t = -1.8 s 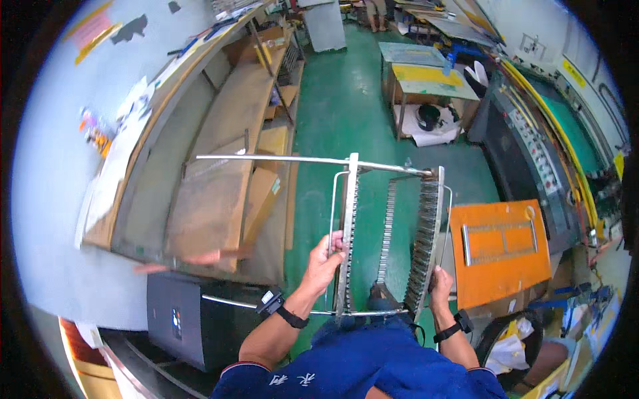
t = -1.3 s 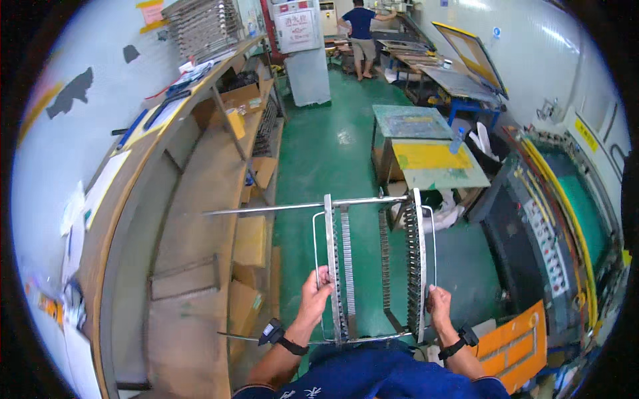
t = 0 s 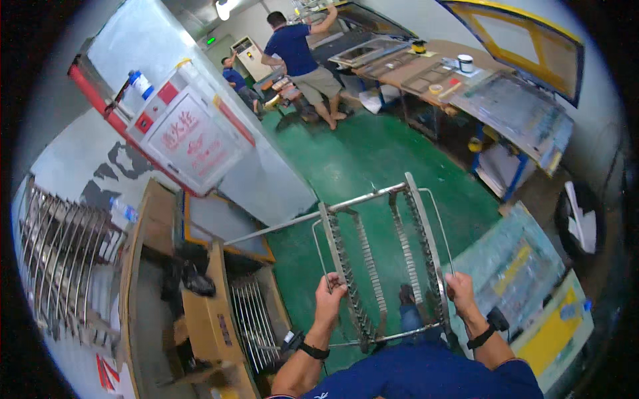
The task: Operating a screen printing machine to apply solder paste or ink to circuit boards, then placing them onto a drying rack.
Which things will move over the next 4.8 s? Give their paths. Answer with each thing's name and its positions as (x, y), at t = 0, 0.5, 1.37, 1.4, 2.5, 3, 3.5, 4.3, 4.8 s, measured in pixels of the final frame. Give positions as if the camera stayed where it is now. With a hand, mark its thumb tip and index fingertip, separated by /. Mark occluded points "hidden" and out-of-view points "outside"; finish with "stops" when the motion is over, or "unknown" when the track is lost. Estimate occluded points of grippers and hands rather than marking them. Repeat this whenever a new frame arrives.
slotted metal drying rack: (383, 264) (352, 281) (271, 310) (272, 304) (230, 153) (229, 128) (237, 111) (279, 86) (291, 88)
left hand: (342, 284)/(337, 275) (307, 284)/(307, 274) (238, 325)/(237, 316) (238, 325)/(237, 316) (212, 180)/(211, 180) (216, 140)/(216, 140) (226, 121)/(227, 121) (273, 94)/(274, 94) (283, 95)/(284, 95)
right hand: (445, 272)/(447, 286) (421, 320)/(426, 333) (352, 350)/(369, 366) (354, 343)/(372, 358) (260, 135)/(270, 136) (250, 117)/(255, 119) (250, 105)/(252, 108) (283, 79)/(282, 80) (299, 82)/(301, 85)

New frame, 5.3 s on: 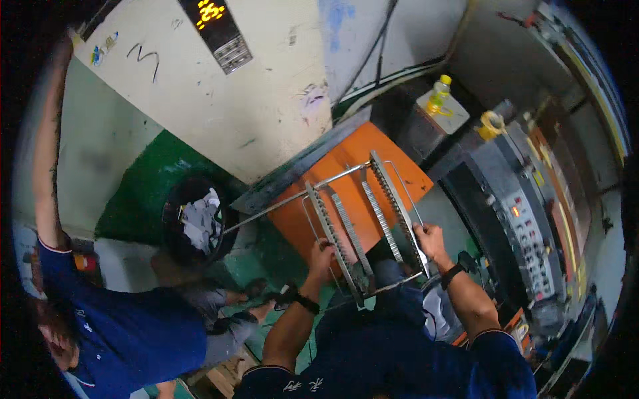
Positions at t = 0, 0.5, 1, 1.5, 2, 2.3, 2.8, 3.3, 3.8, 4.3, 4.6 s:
slotted metal drying rack: (365, 229) (368, 203) (365, 196) (365, 189) (368, 192) (361, 193) (361, 186) (353, 189) (351, 188) (342, 184) (377, 188)
left hand: (333, 246)/(331, 241) (342, 222)/(338, 218) (314, 247)/(314, 245) (285, 279)/(284, 276) (344, 232)/(330, 231) (351, 213)/(329, 213) (322, 222)/(302, 222) (276, 228)/(257, 228) (322, 230)/(305, 233) (300, 235)/(280, 231) (316, 193)/(310, 178)
right hand: (418, 225)/(422, 234) (407, 188)/(408, 190) (354, 242)/(359, 214) (355, 235)/(357, 206) (394, 171)/(399, 158) (388, 182)/(393, 175) (406, 159)/(412, 151) (401, 152)/(406, 140) (409, 170)/(417, 154) (408, 161)/(420, 148) (439, 207)/(451, 202)

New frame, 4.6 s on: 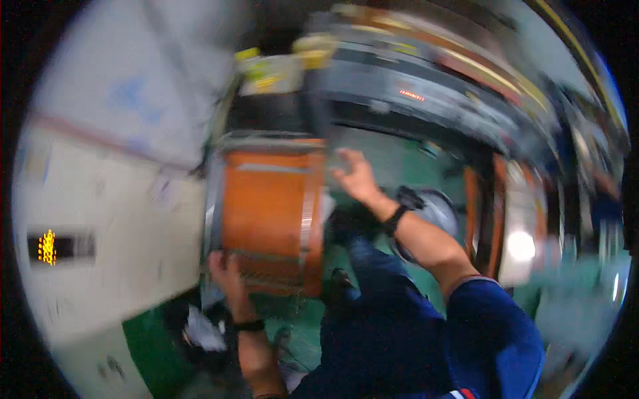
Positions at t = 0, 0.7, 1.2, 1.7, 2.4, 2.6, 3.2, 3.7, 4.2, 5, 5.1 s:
copper circuit board panel: (519, 229) (519, 229) (515, 239) (517, 240) (511, 204) (464, 170) (347, 163) (358, 160) (343, 178) stops
left hand: (236, 260)/(221, 253) (465, 211)/(462, 196) (509, 189)/(509, 183) (507, 192)/(506, 187) (476, 193)/(474, 189) (407, 235)/(402, 231) (313, 269)/(304, 271) (337, 260)/(333, 267) (326, 269)/(324, 276) (330, 282)/(327, 283) (330, 282)/(328, 285)
right hand: (335, 171)/(342, 153) (494, 301)/(493, 300) (499, 290)/(497, 291) (505, 290)/(501, 289) (546, 260)/(544, 264) (541, 188)/(540, 190) (426, 105)/(423, 88) (416, 109)/(411, 83) (394, 125)/(387, 98) (387, 118)/(378, 100) (388, 117)/(378, 100)

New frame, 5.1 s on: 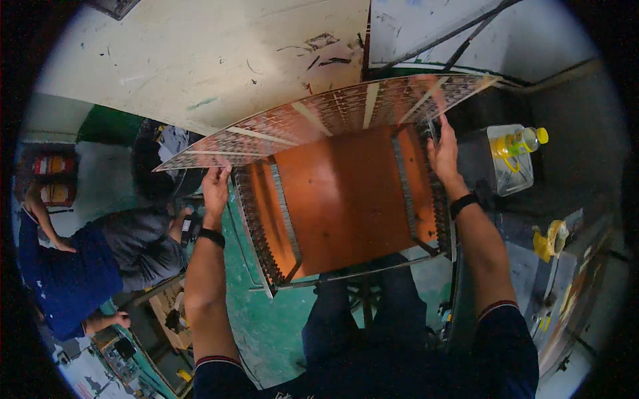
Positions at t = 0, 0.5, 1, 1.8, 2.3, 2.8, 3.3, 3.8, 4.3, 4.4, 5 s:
slotted metal drying rack: (341, 206) (341, 206) (341, 206) (340, 204) (323, 206) (310, 205) (306, 203) (319, 204) (339, 202) (342, 200) (347, 207)
copper circuit board panel: (332, 118) (331, 135) (318, 142) (325, 141) (297, 141) (306, 139) (299, 142) (301, 144) (334, 141) (335, 140) (325, 116)
left hand: (228, 168)/(226, 169) (226, 174)/(225, 171) (221, 193)/(210, 174) (253, 208)/(232, 197) (268, 216)/(258, 209) (258, 211)/(238, 204) (259, 218)/(237, 205) (271, 216)/(257, 204) (244, 177)/(226, 164) (244, 174)/(227, 161) (181, 200)/(153, 175)
right hand: (434, 139)/(443, 114) (436, 137)/(436, 112) (445, 123)/(448, 99) (412, 81)/(410, 84) (288, 130)/(282, 124) (293, 128)/(298, 125) (286, 134)/(287, 123) (281, 132)/(287, 124) (453, 125)/(451, 114) (437, 139)/(437, 118) (500, 144)/(513, 104)

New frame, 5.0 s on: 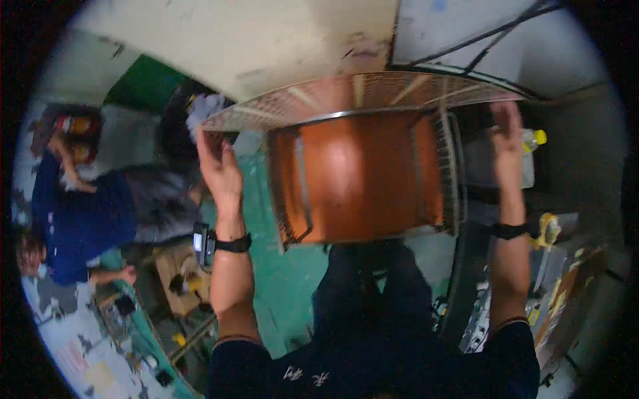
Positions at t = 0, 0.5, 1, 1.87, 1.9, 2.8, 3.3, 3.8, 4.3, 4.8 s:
slotted metal drying rack: (361, 178) (361, 178) (361, 178) (361, 178) (361, 178) (365, 181) (375, 184) (372, 181) (374, 182) (374, 176)
copper circuit board panel: (354, 96) (369, 242) (367, 237) (367, 237) (366, 236) (375, 223) stops
left hand: (228, 148)/(206, 124) (249, 247)/(227, 228) (237, 245)/(232, 235) (240, 236)/(250, 223) (243, 236)/(251, 225) (324, 236)/(320, 236) (316, 225)/(324, 235) (318, 229)/(316, 235) (318, 220)/(320, 228) (319, 229)/(321, 235)
right hand: (493, 133)/(506, 102) (498, 249)/(520, 225) (478, 242)/(498, 219) (491, 204)/(486, 188) (489, 204)/(485, 190) (451, 216)/(459, 200) (452, 224)/(456, 207) (455, 221)/(458, 207) (453, 213)/(460, 200) (449, 218)/(456, 208)

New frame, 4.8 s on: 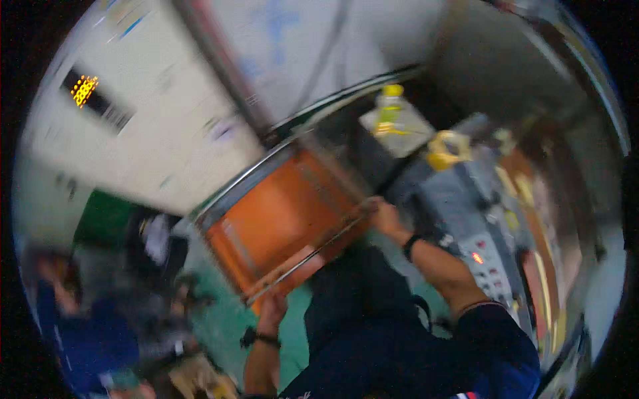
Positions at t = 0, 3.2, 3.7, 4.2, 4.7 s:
slotted metal drying rack: (285, 219) (456, 287) stops
yellow printing screen frame: hidden (603, 248) (583, 274) (576, 276) (576, 271)
left hand: (275, 286)/(279, 290) (592, 107)/(594, 85) (537, 149)/(530, 145) (522, 142)/(519, 143) (522, 144)/(520, 145)

